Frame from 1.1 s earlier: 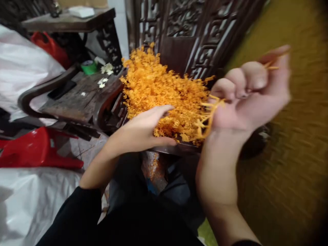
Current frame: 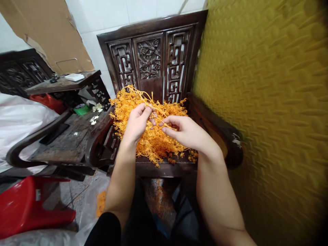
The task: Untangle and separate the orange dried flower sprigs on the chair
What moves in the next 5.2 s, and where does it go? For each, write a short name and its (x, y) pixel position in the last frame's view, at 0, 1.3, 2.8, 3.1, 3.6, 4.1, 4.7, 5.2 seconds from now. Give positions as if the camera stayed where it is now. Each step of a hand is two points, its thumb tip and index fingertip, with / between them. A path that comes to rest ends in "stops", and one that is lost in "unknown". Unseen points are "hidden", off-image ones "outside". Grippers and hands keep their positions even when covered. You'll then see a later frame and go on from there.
orange branched flower sprig: (153, 108) (171, 93) (183, 108) (189, 107) (187, 112) (190, 112) (185, 108) (194, 104)
left hand: (153, 106)/(154, 112) (167, 116)/(161, 108) (165, 120)/(160, 119) (166, 121)/(158, 121) (168, 122)/(164, 120) (165, 121)/(161, 125) (165, 119)/(162, 124) (169, 120)/(158, 124)
right hand: (162, 129)/(160, 130) (163, 107)/(161, 109) (165, 112)/(167, 112) (164, 116)/(166, 115) (164, 115)/(169, 114) (161, 113)/(165, 114) (159, 112)/(165, 113) (178, 107)/(183, 108)

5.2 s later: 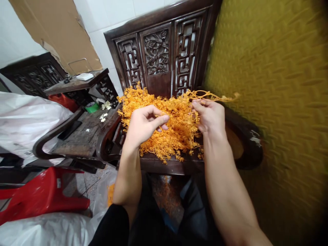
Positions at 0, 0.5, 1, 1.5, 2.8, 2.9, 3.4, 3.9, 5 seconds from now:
orange branched flower sprig: (204, 98) (189, 96) (189, 94) (186, 81) (186, 86) (185, 85) (196, 81) (194, 77) (164, 84)
left hand: (175, 115)/(164, 120) (164, 111)/(167, 116) (172, 115)/(172, 117) (160, 103)/(166, 109) (161, 97)/(165, 112) (162, 98)/(169, 107) (166, 100)/(170, 110) (173, 111)/(170, 117) (173, 110)/(166, 114)
right hand: (186, 101)/(191, 103) (175, 103)/(179, 103) (171, 105)/(172, 102) (171, 112)/(174, 110) (182, 101)/(183, 102) (184, 100)/(184, 100) (177, 105)/(181, 101) (171, 110)/(175, 104) (169, 118)/(173, 103)

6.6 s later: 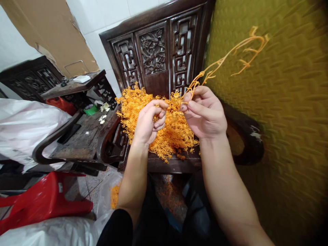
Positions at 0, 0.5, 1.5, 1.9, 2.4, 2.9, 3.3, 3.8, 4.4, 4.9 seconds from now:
orange branched flower sprig: (205, 77) (204, 91) (174, 94) (165, 98) (156, 95) (158, 100) (161, 88) (164, 98) (170, 110) (183, 114)
left hand: (164, 105)/(165, 106) (188, 108)/(182, 121) (159, 102)/(163, 108) (177, 116)/(171, 121) (159, 103)/(162, 111) (160, 101)/(162, 116) (170, 110)/(164, 121) (167, 105)/(166, 110) (163, 102)/(160, 113) (155, 100)/(161, 105)
right hand: (186, 104)/(193, 94) (183, 99)/(192, 95) (195, 94)/(181, 93) (183, 95)/(177, 99) (168, 112)/(167, 112) (160, 119)/(166, 114) (159, 120)/(162, 114) (165, 118)/(168, 107) (175, 120)/(176, 112) (186, 115)/(187, 104)

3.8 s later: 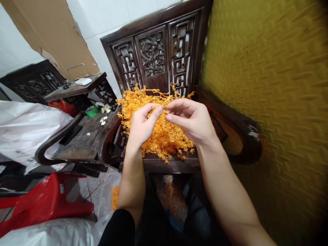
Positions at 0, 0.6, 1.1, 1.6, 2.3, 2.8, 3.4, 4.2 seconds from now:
orange branched flower sprig: (163, 99) (168, 111) (181, 114) (178, 101) (189, 84) (188, 93) (198, 88) (176, 93)
left hand: (166, 106)/(165, 110) (162, 103)/(160, 113) (154, 101)/(161, 106) (160, 104)/(161, 105) (174, 116)/(171, 116) (167, 109)/(167, 111) (156, 101)/(158, 112) (169, 103)/(168, 113)
right hand: (164, 118)/(167, 108) (174, 120)/(175, 112) (184, 116)/(185, 104) (177, 115)/(182, 99) (172, 109)/(180, 98) (175, 112)/(179, 97) (169, 110)/(187, 98) (169, 111)/(164, 113)

